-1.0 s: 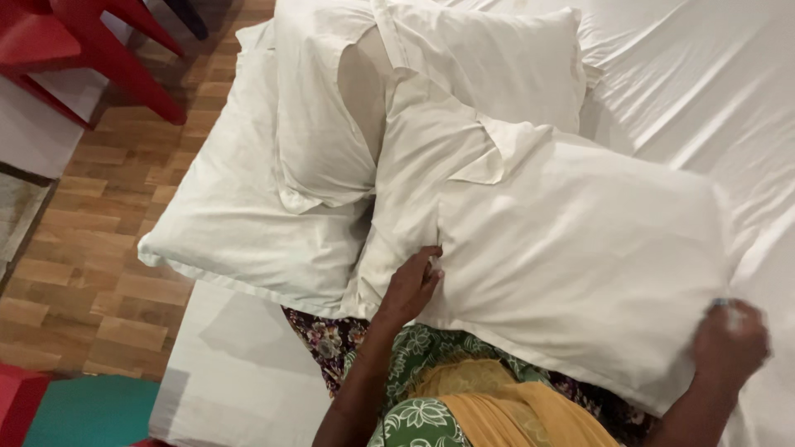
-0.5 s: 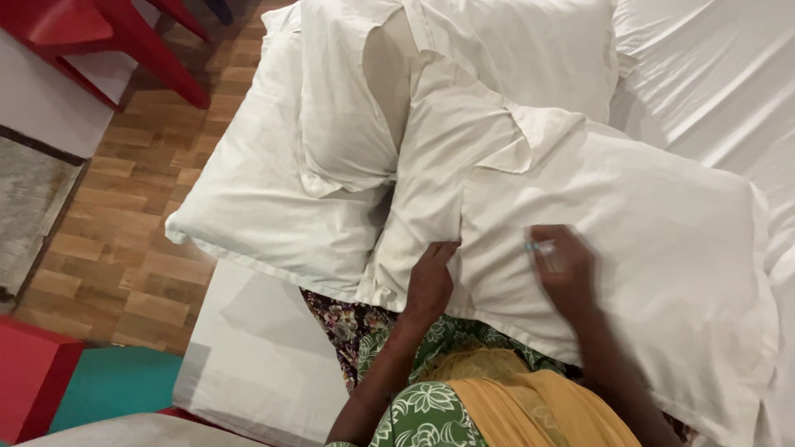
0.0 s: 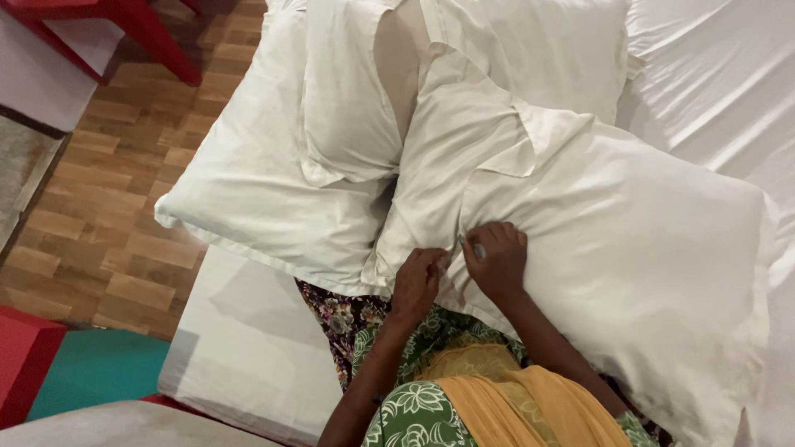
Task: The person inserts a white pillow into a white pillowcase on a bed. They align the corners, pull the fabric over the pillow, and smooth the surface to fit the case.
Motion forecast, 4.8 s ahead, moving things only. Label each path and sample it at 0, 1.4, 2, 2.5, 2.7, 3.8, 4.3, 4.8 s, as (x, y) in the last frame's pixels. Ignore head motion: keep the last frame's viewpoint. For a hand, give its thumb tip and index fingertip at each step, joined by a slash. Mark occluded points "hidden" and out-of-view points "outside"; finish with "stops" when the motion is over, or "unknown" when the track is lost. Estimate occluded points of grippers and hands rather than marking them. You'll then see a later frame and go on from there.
left hand: (435, 265)/(445, 254) (490, 272)/(506, 251) (487, 313)/(471, 303) (482, 309)/(480, 296) (479, 309)/(465, 306) (479, 283)/(473, 269) (486, 299)/(499, 264) (489, 295)/(499, 293)
right hand: (465, 243)/(473, 239) (477, 242)/(485, 241) (495, 225)/(500, 222) (512, 143)/(550, 143) (519, 121)/(528, 122) (531, 92)/(527, 85) (527, 124)/(537, 109) (530, 75)/(532, 75)

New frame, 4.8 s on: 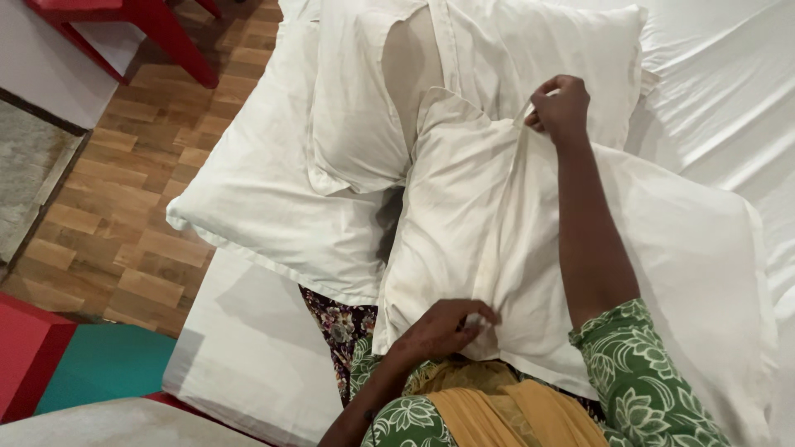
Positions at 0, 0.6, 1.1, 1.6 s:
white pillow in white pillowcase: (579, 263) (578, 269) (593, 275) (598, 255)
left hand: (482, 323)/(493, 321) (406, 284)/(408, 266) (436, 297)/(405, 241) (428, 276)/(428, 257)
right hand: (537, 98)/(540, 98) (493, 144)/(507, 124) (572, 145)/(587, 140) (634, 140)/(647, 151)

